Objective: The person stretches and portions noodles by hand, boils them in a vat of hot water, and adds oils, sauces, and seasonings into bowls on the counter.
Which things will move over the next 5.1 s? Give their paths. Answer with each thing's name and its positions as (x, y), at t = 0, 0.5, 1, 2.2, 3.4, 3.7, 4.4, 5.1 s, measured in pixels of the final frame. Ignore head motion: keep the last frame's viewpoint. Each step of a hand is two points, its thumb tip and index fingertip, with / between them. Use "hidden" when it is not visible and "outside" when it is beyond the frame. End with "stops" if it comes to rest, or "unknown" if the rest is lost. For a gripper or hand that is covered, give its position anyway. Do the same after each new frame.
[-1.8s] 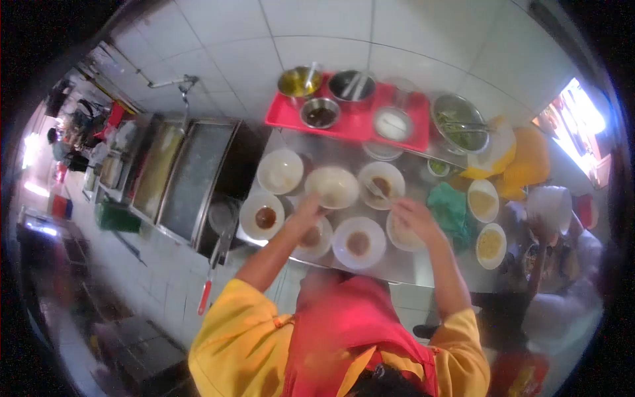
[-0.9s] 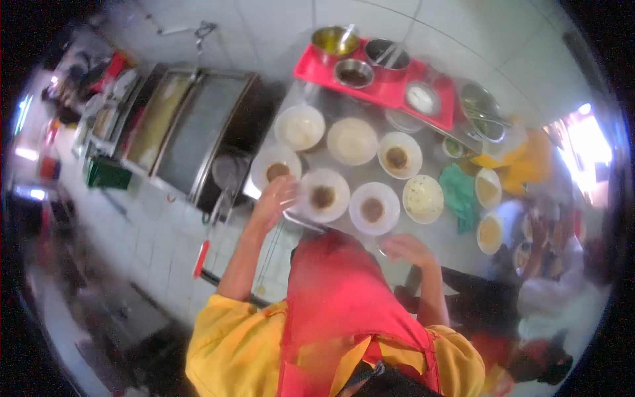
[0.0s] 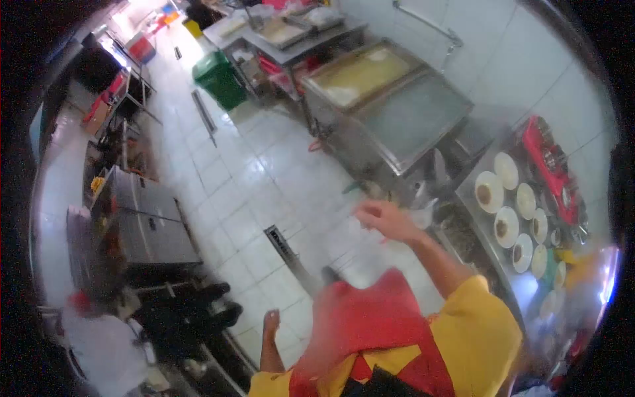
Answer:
clear plastic noodle bag: (325, 17) (325, 17) (325, 17) (324, 18) (282, 11) (275, 30) (273, 35) (269, 26)
left hand: (277, 310)/(278, 309) (236, 160)/(239, 160) (225, 75)/(228, 78) (246, 8)/(249, 10) (270, 0)/(276, 3) (269, 18)/(274, 22) (269, 22)/(270, 26) (265, 22)/(270, 25)
right hand: (360, 214)/(356, 213) (299, 143)/(303, 140) (245, 63)/(250, 63) (313, 10)/(317, 14) outside/(282, 0) (267, 23)/(269, 28) (271, 37)/(273, 40) (257, 22)/(256, 27)

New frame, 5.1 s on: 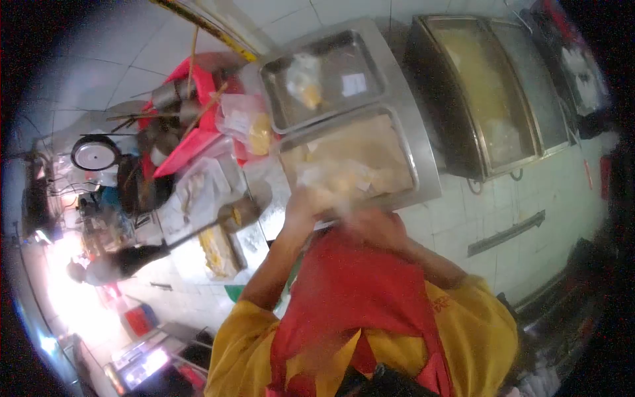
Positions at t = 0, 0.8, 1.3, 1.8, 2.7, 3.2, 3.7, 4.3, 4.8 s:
clear plastic noodle bag: (332, 189) (312, 215) (332, 100) (351, 66) stops
portion of raw noodles: hidden (377, 164) (377, 164) (340, 172) (326, 175) (323, 178) (313, 180) (317, 183) (309, 195)
left hand: (330, 197)/(328, 185) (298, 182)/(305, 178) (326, 89)/(321, 91) (335, 180)/(327, 165) (310, 166)/(321, 158) (320, 169)/(332, 164) (303, 162)/(320, 156) (301, 162)/(316, 155) (314, 184)/(314, 168)
right hand: (352, 221)/(355, 227) (341, 199)/(339, 213) (345, 105)/(343, 93) (351, 169)/(344, 157) (353, 180)/(357, 168) (339, 180)/(344, 164) (329, 178)/(338, 170) (346, 167)/(358, 161) (319, 172)/(327, 166)

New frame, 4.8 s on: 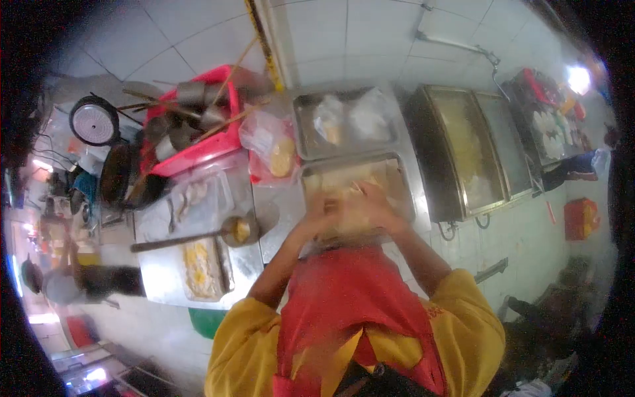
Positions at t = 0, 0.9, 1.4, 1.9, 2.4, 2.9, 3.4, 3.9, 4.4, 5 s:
portion of raw noodles: (347, 206) (347, 207) (380, 207) (350, 204) (347, 204) (341, 207) (348, 205) (341, 217) (340, 208) (342, 190)
left hand: (341, 203)/(337, 192) (331, 192)/(340, 190) (342, 204)/(350, 204) (329, 196)/(328, 191) (341, 201)/(338, 188) (330, 192)/(341, 189) (347, 204)/(346, 188) (330, 190)/(339, 197) (346, 190)/(330, 186) (357, 161)/(343, 156)
right hand: (348, 192)/(352, 190) (369, 191)/(359, 192) (378, 214)/(377, 202) (356, 202)/(357, 193) (352, 187)/(348, 172) (357, 201)/(354, 191) (352, 181)/(348, 177) (353, 199)/(351, 184) (336, 213)/(337, 199) (336, 203)/(338, 193)

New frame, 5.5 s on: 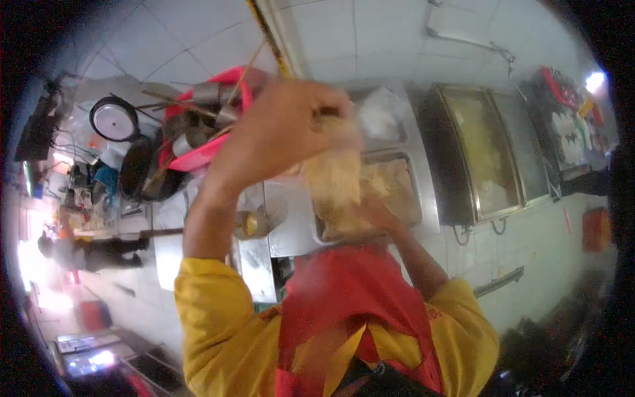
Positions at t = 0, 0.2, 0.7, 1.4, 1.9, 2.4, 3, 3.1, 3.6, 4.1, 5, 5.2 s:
portion of raw noodles: (335, 169) (320, 152) (371, 191) (383, 185) (369, 188) (372, 192) (370, 209) (369, 209) (368, 212) (373, 197) (377, 192) (377, 184)
left hand: (348, 139)/(339, 122) (334, 111)/(322, 94) (356, 194)/(353, 182) (370, 194)/(366, 188) (359, 181)/(369, 183) (357, 179)/(368, 179) (355, 209)/(360, 191) (355, 210)/(359, 189) (363, 200)/(368, 189) (353, 196)/(360, 192) (363, 189)/(362, 179) (346, 199)/(347, 192)
right hand: (350, 205)/(352, 200) (351, 215)/(353, 210) (375, 199)/(375, 188) (394, 177)/(393, 172) (381, 184)/(382, 177) (388, 172)/(384, 172) (382, 184)/(383, 167) (379, 182)/(380, 165) (372, 189)/(374, 176) (392, 172)/(394, 160) (387, 181)/(391, 165) (389, 182)/(391, 162)

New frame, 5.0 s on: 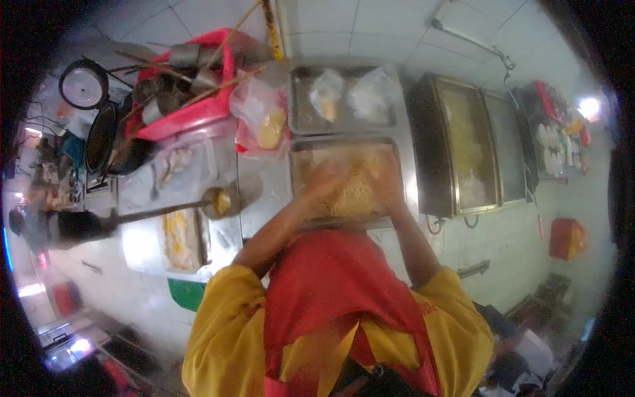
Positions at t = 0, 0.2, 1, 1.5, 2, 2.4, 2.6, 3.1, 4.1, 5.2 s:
portion of raw noodles: (362, 177) (364, 169) (379, 164) (383, 166) (411, 140) (446, 113) (464, 112) (497, 96) (374, 154) (363, 175)
left hand: (348, 172)/(347, 161) (330, 181)/(330, 173) (309, 181)/(312, 178) (310, 176)/(314, 174) (321, 172)/(321, 163) (398, 156)/(400, 142) (378, 158)/(382, 144) (363, 175)/(369, 173) (352, 163)/(352, 151) (343, 194)/(340, 182)
right hand: (375, 166)/(380, 150) (377, 167)/(380, 148) (378, 172)/(384, 156) (386, 164)/(388, 148) (430, 119)/(434, 99) (470, 75)/(473, 55) (513, 62)/(511, 42) unknown

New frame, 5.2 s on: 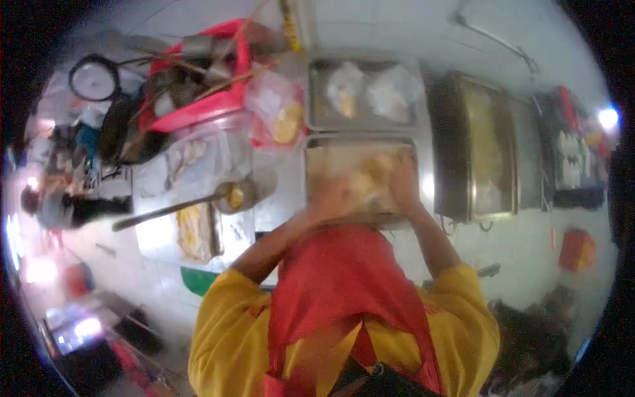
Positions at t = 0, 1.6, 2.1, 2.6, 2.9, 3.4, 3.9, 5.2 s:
portion of raw noodles: (379, 175) (422, 86) (309, 194) (237, 228) (237, 235) (230, 259) (215, 222) (215, 222)
pile of raw noodles: (352, 206) (352, 206) (352, 206) (352, 206) (352, 206) (342, 202) (334, 198) (368, 183)
long-handled noodle strainer: hidden (270, 107) (296, 206) (233, 228) (226, 248) (229, 260) (212, 223) (212, 223)
left hand: (357, 195)/(355, 183) (133, 54)/(97, 42) (193, 204)/(234, 157) (147, 303)/(157, 266) (137, 333)/(145, 289) (140, 313)/(147, 288) (163, 315)/(142, 295) (360, 177)/(360, 166)
right hand: (388, 174)/(389, 155) (478, 69)/(444, 45) (294, 208)/(286, 203) (263, 183)/(239, 184) (222, 218)/(217, 212) (244, 208)/(243, 205) (350, 195)/(350, 178) (392, 178)/(395, 160)

